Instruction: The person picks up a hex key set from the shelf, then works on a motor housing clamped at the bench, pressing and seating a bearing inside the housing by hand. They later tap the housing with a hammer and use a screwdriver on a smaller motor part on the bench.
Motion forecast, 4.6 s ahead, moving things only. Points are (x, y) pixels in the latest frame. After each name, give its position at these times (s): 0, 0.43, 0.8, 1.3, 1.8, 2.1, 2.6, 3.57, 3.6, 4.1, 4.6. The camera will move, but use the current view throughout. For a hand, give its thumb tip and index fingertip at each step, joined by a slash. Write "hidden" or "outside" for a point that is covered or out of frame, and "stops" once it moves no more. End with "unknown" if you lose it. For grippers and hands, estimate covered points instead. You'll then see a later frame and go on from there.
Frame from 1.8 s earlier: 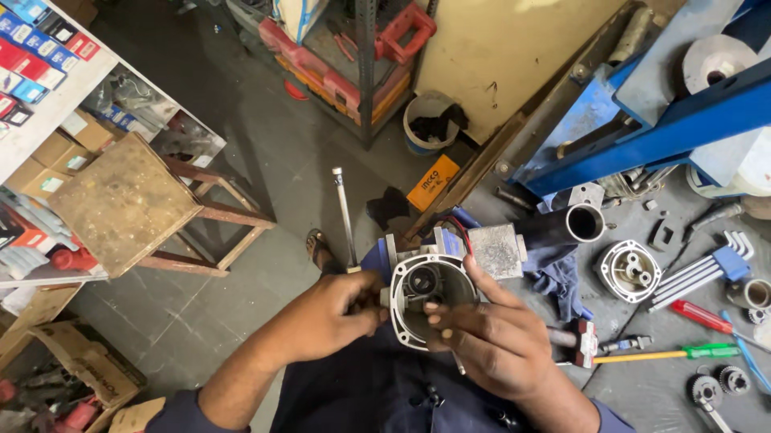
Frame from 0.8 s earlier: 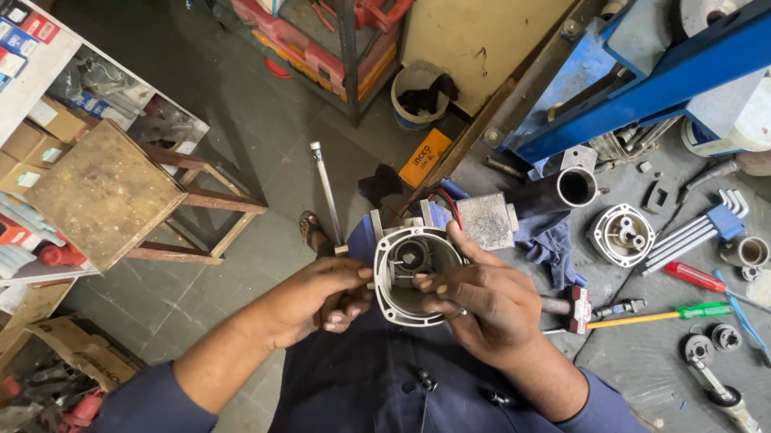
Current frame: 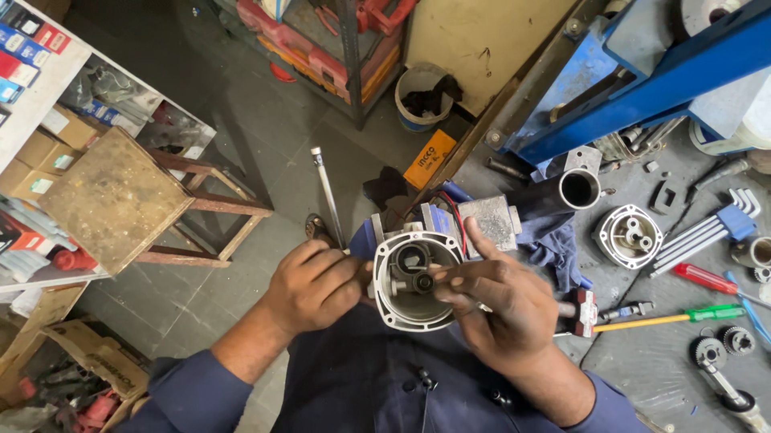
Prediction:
thin metal rod: (475, 306) (463, 321) (458, 323) (453, 309) (451, 308) (460, 308) (488, 303) (458, 323) (458, 323) (457, 315) (455, 311)
left hand: (370, 282)/(359, 279) (369, 264)/(373, 301) (371, 293)/(376, 305) (359, 299)/(362, 281) (375, 301)/(369, 289) (361, 293)/(349, 280) (363, 273)/(364, 274) (374, 300)/(372, 302) (372, 301)/(373, 300) (376, 308)/(381, 301) (363, 300)/(360, 291)
right hand: (444, 282)/(464, 286) (429, 304)/(448, 299) (427, 305)/(446, 302) (425, 293)/(439, 292) (423, 296)/(440, 291) (430, 290)/(450, 290) (456, 289)/(463, 287) (427, 301)/(446, 299) (428, 301)/(446, 299) (429, 295)/(444, 293) (432, 290)/(444, 292)

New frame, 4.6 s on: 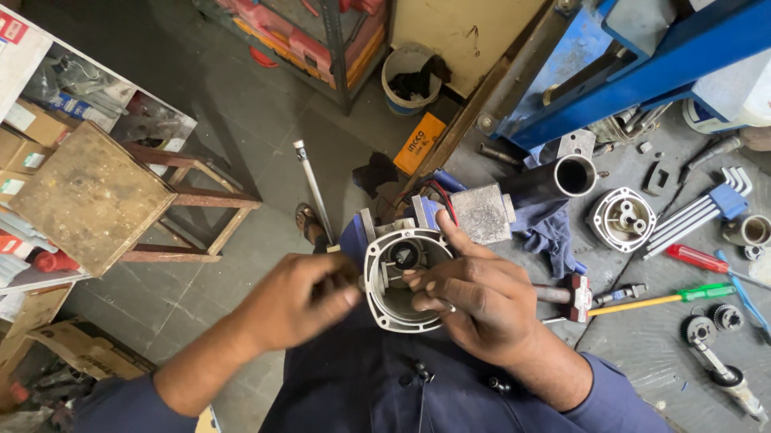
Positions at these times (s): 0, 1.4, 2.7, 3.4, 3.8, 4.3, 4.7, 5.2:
thin metal rod: (445, 304) (453, 313) (438, 309) (442, 320) (461, 335) (456, 328) (457, 338) (444, 321)
left hand: (351, 295)/(348, 285) (357, 263)/(363, 304) (351, 273)/(362, 303) (356, 302)/(342, 277) (356, 280)/(361, 312) (364, 264)/(372, 286) (355, 271)/(348, 316) (371, 304)/(356, 273)
right hand: (421, 283)/(432, 286) (429, 289)/(438, 289) (409, 295)/(426, 292) (413, 299)/(430, 298) (425, 302)/(448, 304) (425, 301)/(440, 301) (419, 309)/(438, 308) (418, 303)/(434, 302)

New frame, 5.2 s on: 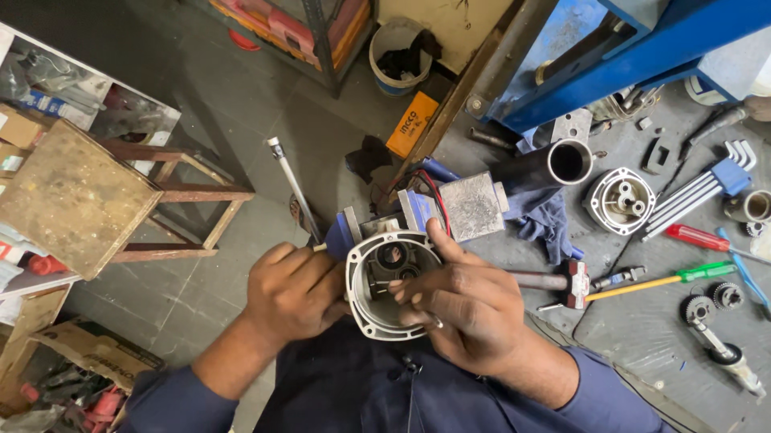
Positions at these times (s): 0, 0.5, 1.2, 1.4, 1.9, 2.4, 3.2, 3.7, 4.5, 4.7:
silver metal motor housing: (394, 285) (393, 280) (399, 279) (400, 278) (405, 279) (418, 287) (409, 282) (406, 277) stops
thin metal rod: (432, 319) (422, 336) (434, 328) (435, 328) (443, 327) (460, 343) (455, 340) (443, 320) (436, 311) (434, 313)
left hand: (360, 299)/(343, 268) (342, 281)/(351, 307) (339, 284)/(334, 276) (336, 274)/(347, 296) (353, 299)/(341, 279) (362, 288)/(356, 295) (354, 267)/(359, 303) (373, 296)/(355, 265) (350, 296)/(339, 279) (353, 277)/(362, 299)
right hand: (406, 299)/(422, 299) (399, 305)/(413, 307) (403, 299)/(420, 301) (402, 301)/(418, 300) (417, 294)/(430, 300) (432, 303)/(447, 307) (418, 307)/(438, 309) (418, 289)/(429, 296) (426, 280)/(423, 292) (418, 287)/(422, 292)

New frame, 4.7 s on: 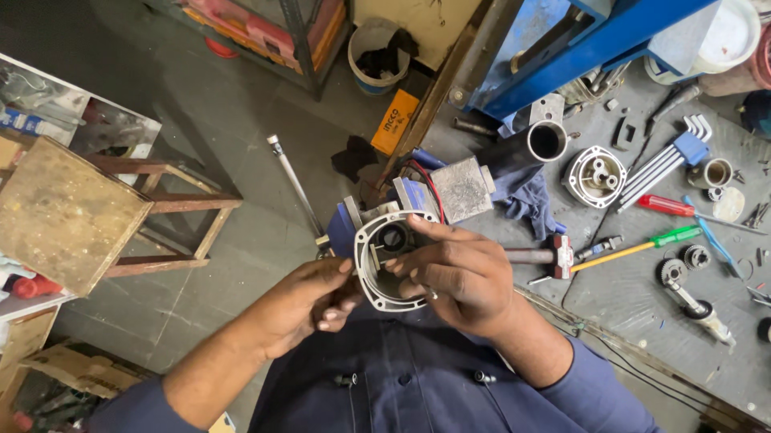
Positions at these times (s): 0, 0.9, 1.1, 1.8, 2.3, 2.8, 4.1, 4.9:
thin metal rod: (428, 290) (418, 311) (423, 294) (429, 301) (427, 300) (422, 292) (419, 296) (415, 281)
left hand: (349, 267)/(359, 288) (359, 275)/(352, 264) (354, 275)/(351, 264) (343, 248)/(360, 285) (353, 284)/(356, 271) (352, 285)/(357, 272) (350, 282)/(341, 265) (351, 295)/(358, 274)
right hand: (411, 268)/(415, 271) (405, 282)/(411, 282) (406, 270)/(416, 272) (403, 280)/(415, 279) (412, 272)/(417, 279) (406, 270)/(412, 273) (398, 280)/(410, 277) (410, 284)/(397, 264)

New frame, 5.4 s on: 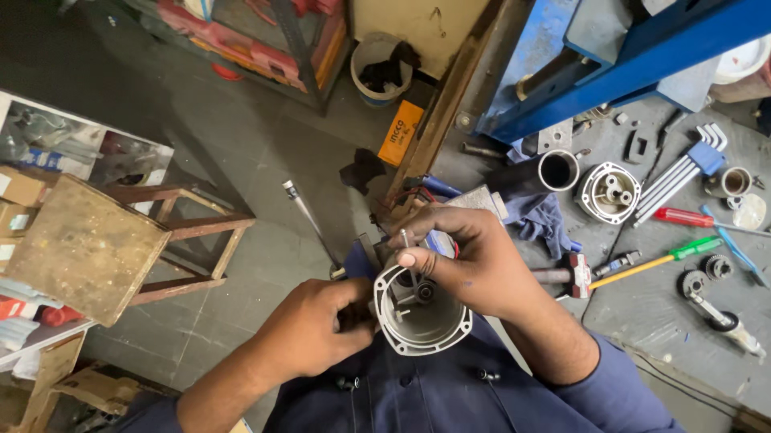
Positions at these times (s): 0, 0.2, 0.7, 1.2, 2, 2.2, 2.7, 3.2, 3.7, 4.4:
silver metal motor housing: (422, 306) (421, 296) (419, 276) (427, 260) (475, 276) (488, 284) (494, 280) (459, 288) (417, 306) (348, 328)
thin metal rod: (410, 257) (408, 245) (423, 229) (447, 233) (541, 204) (580, 212) (566, 215) (497, 267) (521, 301) (479, 289)
left hand: (371, 329)/(374, 310) (371, 321)/(365, 303) (375, 281)/(376, 288) (352, 260)/(357, 271) (432, 312)/(425, 285) (423, 311)/(417, 286) (452, 286)/(464, 316) (407, 315)/(398, 286) (378, 324)/(362, 303) (340, 325)/(321, 305)
right hand: (400, 260)/(401, 241) (399, 248)/(396, 231) (418, 235)/(417, 224) (458, 206)/(447, 199) (535, 205)/(530, 207) (578, 217)/(573, 215) (566, 216)/(562, 216) (582, 264)/(568, 253) (540, 292)/(531, 287) (471, 296)/(466, 290)

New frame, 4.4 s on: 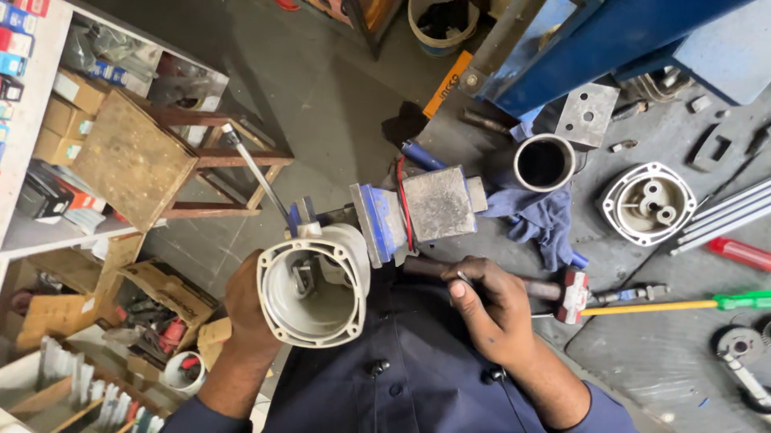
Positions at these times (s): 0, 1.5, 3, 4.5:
silver metal motor housing: (314, 286) (342, 260) (450, 263) (427, 263)
thin metal rod: (465, 280) (476, 254) (569, 271) (527, 270)
left hand: (307, 281)/(291, 257) (292, 286)/(289, 254) (372, 277)/(363, 262) (365, 277)/(353, 260)
right hand: (453, 285)/(451, 278) (467, 262)/(464, 260) (540, 257)/(542, 240) (498, 256)/(496, 243)

